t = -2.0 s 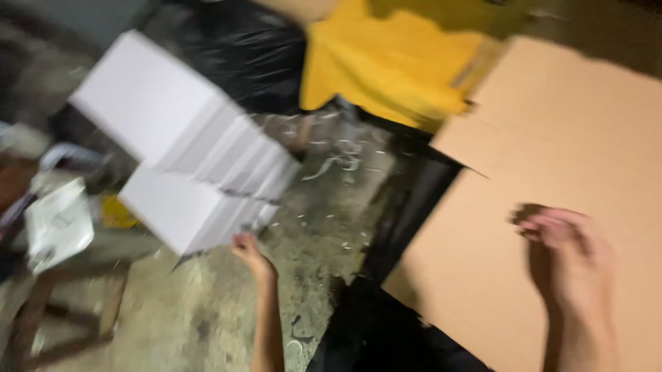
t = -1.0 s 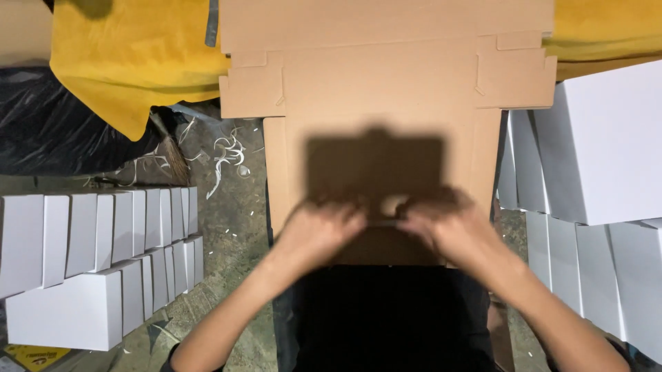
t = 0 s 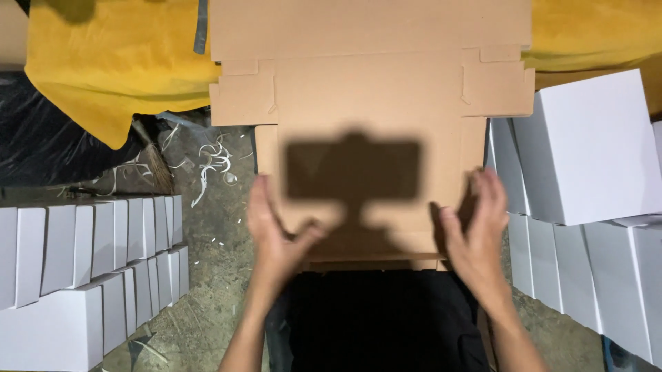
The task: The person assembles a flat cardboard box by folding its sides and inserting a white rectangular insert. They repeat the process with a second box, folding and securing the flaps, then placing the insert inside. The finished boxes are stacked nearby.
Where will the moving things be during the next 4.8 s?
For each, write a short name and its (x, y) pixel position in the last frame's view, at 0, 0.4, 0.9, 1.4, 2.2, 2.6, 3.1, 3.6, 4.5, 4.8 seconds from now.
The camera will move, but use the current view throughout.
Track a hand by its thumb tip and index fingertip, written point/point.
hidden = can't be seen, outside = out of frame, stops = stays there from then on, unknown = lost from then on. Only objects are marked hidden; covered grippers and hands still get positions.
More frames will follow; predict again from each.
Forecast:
white and brown cardboard shoebox: (370, 109) (370, 109) (371, 109) (374, 129) (401, 136) (403, 140) (387, 142) (386, 136) (376, 126) (378, 128)
left hand: (329, 231)/(261, 177) (292, 219)/(253, 192) (290, 224)/(274, 183) (295, 271)/(284, 272) (308, 278)/(315, 271) (295, 281)/(303, 275) (263, 278)/(282, 261) (269, 259)/(277, 262) (324, 237)/(317, 242) (323, 284)/(313, 242)
right hand: (446, 207)/(475, 172) (445, 218)/(485, 187) (451, 207)/(460, 194) (463, 267)/(464, 255) (500, 262)/(493, 262) (497, 266)/(507, 244) (503, 285)/(490, 266) (523, 222)/(513, 229) (436, 233)/(434, 246) (457, 254)/(436, 238)

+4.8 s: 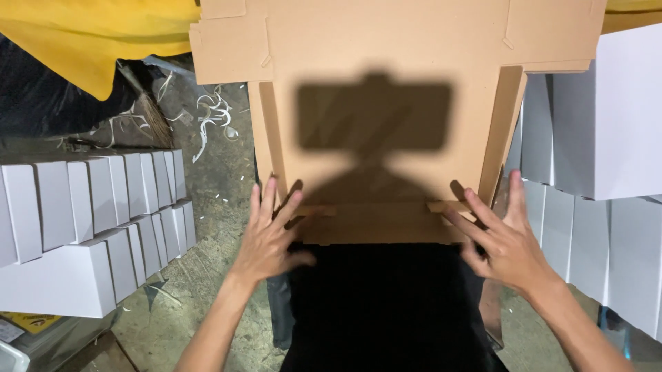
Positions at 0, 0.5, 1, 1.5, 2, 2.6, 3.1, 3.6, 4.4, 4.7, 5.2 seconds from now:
white and brown cardboard shoebox: (391, 88) (390, 84) (388, 84) (389, 82) (389, 81) (389, 80) (386, 79) (392, 79) (371, 58) (374, 59) (384, 47)
left hand: (323, 258)/(313, 214) (326, 212)/(315, 206) (321, 213)/(333, 198) (323, 207)/(332, 197) (309, 214)/(325, 196) (312, 209)/(323, 203) (312, 217)/(318, 211) (317, 212)/(327, 207) (216, 163)/(199, 146) (220, 97)/(195, 79) (328, 105)/(334, 69)
right hand: (468, 231)/(447, 215) (446, 204)/(454, 199) (436, 195)/(431, 200) (433, 204)/(440, 204) (438, 210)/(446, 188) (431, 195)/(440, 199) (397, 194)/(386, 180) (343, 199)/(333, 188) (571, 69)/(611, 36) (548, 86)/(590, 66) (566, 77)/(612, 62)

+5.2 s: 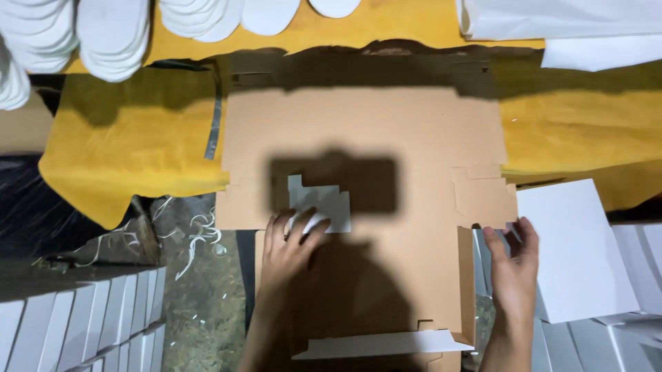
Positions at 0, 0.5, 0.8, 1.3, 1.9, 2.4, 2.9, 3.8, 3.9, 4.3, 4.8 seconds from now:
white and brown cardboard shoebox: (362, 207) (362, 209) (364, 210) (354, 218) (361, 219) (354, 208) (357, 206) (320, 223) (319, 223) (396, 226) (417, 228)
left hand: (321, 247)/(327, 223) (301, 238)/(313, 214) (243, 157)/(218, 147) (248, 156)/(221, 146) (317, 188)/(333, 149) (307, 72)/(295, 75) (328, 80)/(311, 94) (160, 139)/(160, 147) (137, 165)/(136, 178) (268, 293)/(273, 286) (309, 146)/(240, 76)
right hand: (491, 231)/(519, 219) (399, 255)/(399, 229) (457, 144)/(497, 131) (425, 168)/(423, 141) (407, 157)/(411, 155) (438, 84)/(444, 91) (346, 95)/(359, 76) (498, 91)/(500, 87) (470, 110)/(474, 105) (400, 143)/(405, 118) (404, 127)/(477, 69)

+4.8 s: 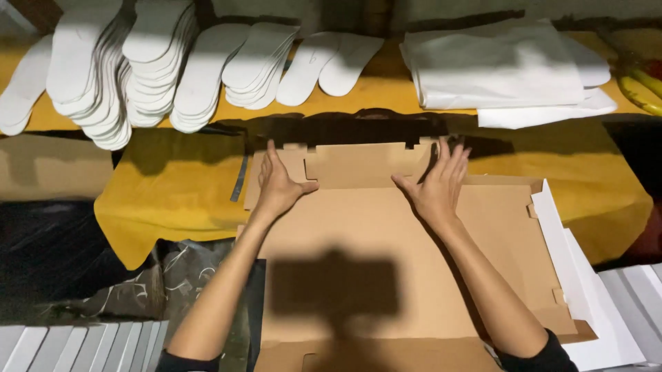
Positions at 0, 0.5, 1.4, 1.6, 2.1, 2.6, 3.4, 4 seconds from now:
white and brown cardboard shoebox: (409, 263) (401, 255) (393, 264) (387, 259) (389, 257) (398, 268) (389, 273) (399, 272)
left hand: (317, 192)/(268, 140) (308, 178)/(262, 163) (279, 211)/(279, 200) (271, 210)/(270, 183) (241, 360)/(259, 343) outside/(324, 358) (329, 353)/(339, 365) outside
right hand: (393, 180)/(444, 137) (424, 187)/(453, 182) (421, 157)/(442, 132) (455, 190)/(450, 187) (471, 355)/(453, 349) (418, 357)/(436, 369) (369, 361)/(384, 369) outside

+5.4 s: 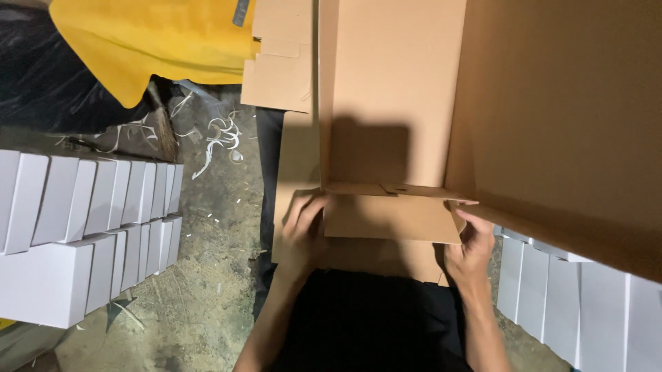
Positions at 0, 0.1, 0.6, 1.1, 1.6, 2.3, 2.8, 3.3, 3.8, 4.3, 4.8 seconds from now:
white and brown cardboard shoebox: (445, 114) (444, 115) (451, 112) (458, 115) (430, 108) (392, 99) (401, 104) (387, 98) (385, 88) (375, 81) (368, 82)
left hand: (320, 202)/(330, 189) (325, 201)/(333, 189) (403, 236)/(425, 184) (429, 220)/(468, 204) (492, 230)/(510, 182) (459, 142)/(476, 135) (436, 193)/(431, 194) (408, 236)/(410, 226) (403, 225)/(405, 220) (412, 211)/(409, 218) (381, 220)/(401, 205)
right hand: (444, 221)/(459, 209) (444, 215)/(455, 194) (457, 208)/(460, 205) (461, 217)/(459, 220) (495, 202)/(492, 198) (498, 160)/(491, 160) (450, 244)/(455, 241) (403, 242)/(421, 241) (437, 235)/(432, 234) (422, 217)/(423, 213) (482, 193)/(474, 200)

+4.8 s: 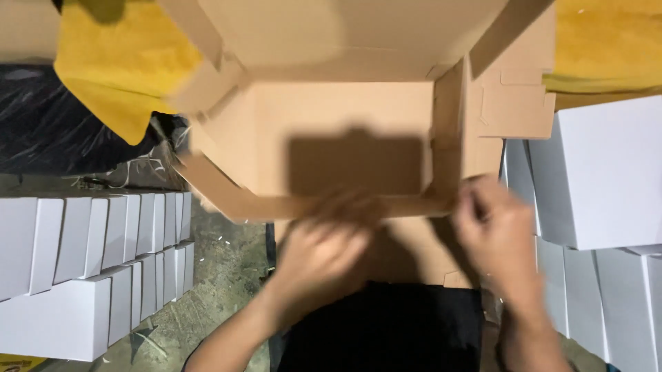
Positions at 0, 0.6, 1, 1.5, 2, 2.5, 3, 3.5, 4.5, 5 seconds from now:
white and brown cardboard shoebox: (341, 103) (357, 110) (359, 115) (356, 105) (381, 107) (380, 101) (362, 116) (366, 102) (359, 108) (344, 107)
left hand: (364, 232)/(382, 215) (226, 194)/(283, 186) (325, 199)/(323, 209) (324, 208)/(336, 213) (353, 212)/(364, 225) (364, 211)/(373, 212) (305, 250)/(300, 239) (363, 256)/(332, 218) (346, 246)/(345, 230) (441, 195)/(472, 160)
right hand: (467, 195)/(461, 202) (367, 269)/(372, 227) (399, 235)/(391, 235) (410, 233)/(403, 231) (416, 231)/(406, 233) (417, 208)/(402, 203) (501, 231)/(504, 212) (473, 255)/(456, 210) (453, 196)/(483, 184) (465, 189)/(473, 187)

